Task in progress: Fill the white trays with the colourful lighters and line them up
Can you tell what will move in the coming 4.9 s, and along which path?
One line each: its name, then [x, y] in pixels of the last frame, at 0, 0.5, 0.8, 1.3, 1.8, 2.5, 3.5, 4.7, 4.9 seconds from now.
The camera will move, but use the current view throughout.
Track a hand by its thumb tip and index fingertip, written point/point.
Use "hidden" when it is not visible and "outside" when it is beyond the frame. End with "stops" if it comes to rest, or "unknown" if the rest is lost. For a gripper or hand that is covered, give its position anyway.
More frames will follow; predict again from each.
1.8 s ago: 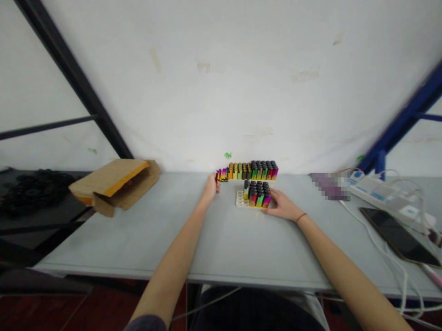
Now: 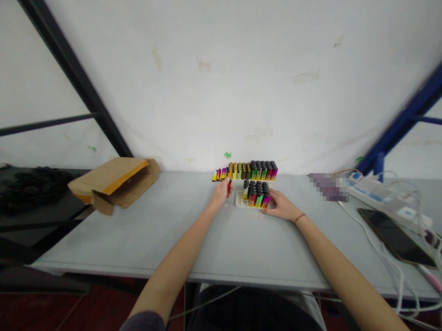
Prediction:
red and gold lighter: [229, 187] [241, 190] [245, 194] stops
silver and gold lighter: [214, 176] [214, 176] [214, 176] [214, 176] [214, 176] [213, 183] [216, 182] [222, 181] [226, 186]
left hand: [228, 175]/[230, 187] [243, 187]/[242, 184] [245, 192]/[245, 188] [244, 194]/[246, 189] [216, 183]/[212, 176] [212, 185]/[212, 189] [213, 172]/[216, 184] [221, 170]/[223, 180] [233, 176]/[231, 179]

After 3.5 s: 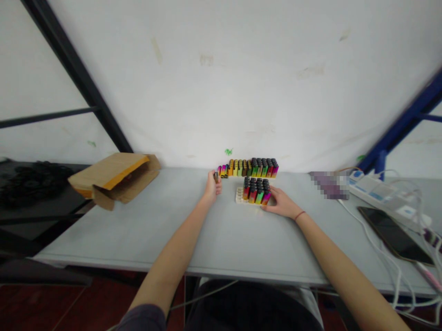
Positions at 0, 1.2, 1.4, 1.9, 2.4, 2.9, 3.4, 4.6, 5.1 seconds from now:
silver and gold lighter: [216, 178] [223, 178] [227, 182] [245, 194] stops
magenta and gold lighter: [220, 171] [220, 171] [220, 171] [220, 171] [220, 171] [220, 171] [213, 178] [220, 177] [218, 177]
left hand: [214, 169]/[217, 181] [222, 167]/[224, 177] [233, 172]/[231, 176] [247, 196]/[247, 192] [247, 193]/[241, 193] [219, 179]/[218, 173] [213, 179]/[209, 181] [210, 161]/[218, 174] [211, 167]/[215, 179]

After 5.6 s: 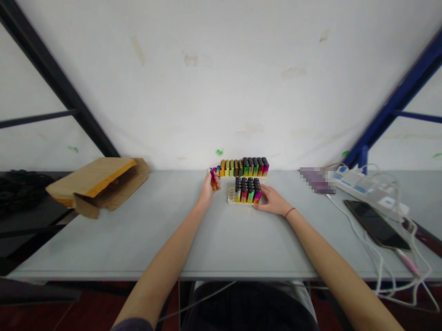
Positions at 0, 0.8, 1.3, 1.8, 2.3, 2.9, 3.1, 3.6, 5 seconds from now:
magenta and gold lighter: [214, 180] [212, 183] [214, 183] [211, 184] [217, 180] [229, 184] stops
silver and gold lighter: [209, 173] [209, 173] [209, 173] [209, 173] [209, 173] [209, 173] [209, 173] hidden [212, 183]
left hand: [209, 168]/[215, 177] [209, 171]/[213, 185] [210, 175]/[215, 186] [208, 175]/[212, 185] [223, 172]/[223, 179] [231, 185]/[235, 182] [231, 184]/[232, 177] [216, 178]/[217, 169] [211, 172]/[217, 181]

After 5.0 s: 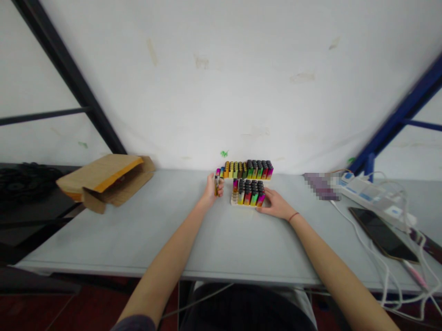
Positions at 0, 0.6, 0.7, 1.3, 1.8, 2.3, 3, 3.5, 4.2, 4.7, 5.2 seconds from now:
silver and gold lighter: [216, 184] [217, 184] [218, 184] [219, 184] [231, 184] [234, 188] stops
magenta and gold lighter: [218, 172] [218, 172] [218, 172] [218, 172] [218, 172] [218, 172] [218, 172] [218, 172] [214, 178] [214, 181] [218, 185]
left hand: [215, 173]/[220, 182] [216, 178]/[217, 186] [217, 177]/[218, 186] [216, 175]/[220, 186] [234, 183]/[234, 182] [233, 185]/[234, 182] [235, 187]/[236, 181] [220, 179]/[220, 172] [217, 184]/[217, 182] [214, 180]/[216, 183] [212, 169]/[220, 182]

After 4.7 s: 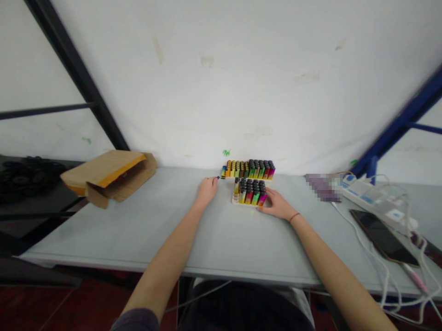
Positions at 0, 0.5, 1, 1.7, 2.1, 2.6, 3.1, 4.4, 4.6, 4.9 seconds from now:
magenta and gold lighter: [215, 179] [220, 183] [222, 184] [221, 184] [226, 179] [235, 189] stops
blue and gold lighter: [224, 171] [224, 171] [224, 171] [224, 171] [224, 171] [224, 171] [224, 171] [218, 178] [216, 179] [211, 185]
left hand: [216, 179]/[217, 182] [214, 168]/[222, 181] [220, 176]/[222, 185] [219, 174]/[222, 185] [230, 176]/[230, 180] [238, 186]/[235, 182] [237, 186]/[236, 183] [220, 181]/[219, 179] [220, 182]/[218, 185] [215, 185]/[211, 186]

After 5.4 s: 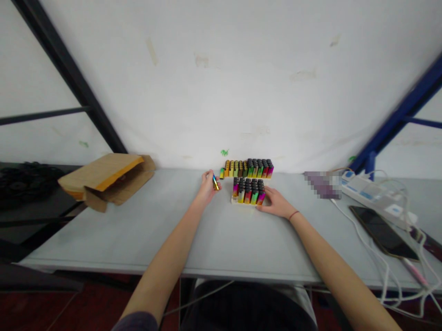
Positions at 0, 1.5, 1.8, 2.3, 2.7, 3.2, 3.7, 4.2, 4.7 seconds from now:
blue and gold lighter: [215, 182] [215, 183] [214, 182] [232, 181] [234, 187] [234, 191] stops
green and gold lighter: [222, 173] [222, 173] [222, 173] [222, 173] [222, 173] [222, 173] [222, 173] [217, 186] [217, 181]
left hand: [213, 167]/[212, 173] [213, 175]/[215, 185] [211, 176]/[216, 183] [231, 176]/[234, 178] [234, 179]/[234, 180] [235, 190]/[234, 185] [217, 181]/[218, 176] [223, 188]/[217, 188] [215, 170]/[221, 177]

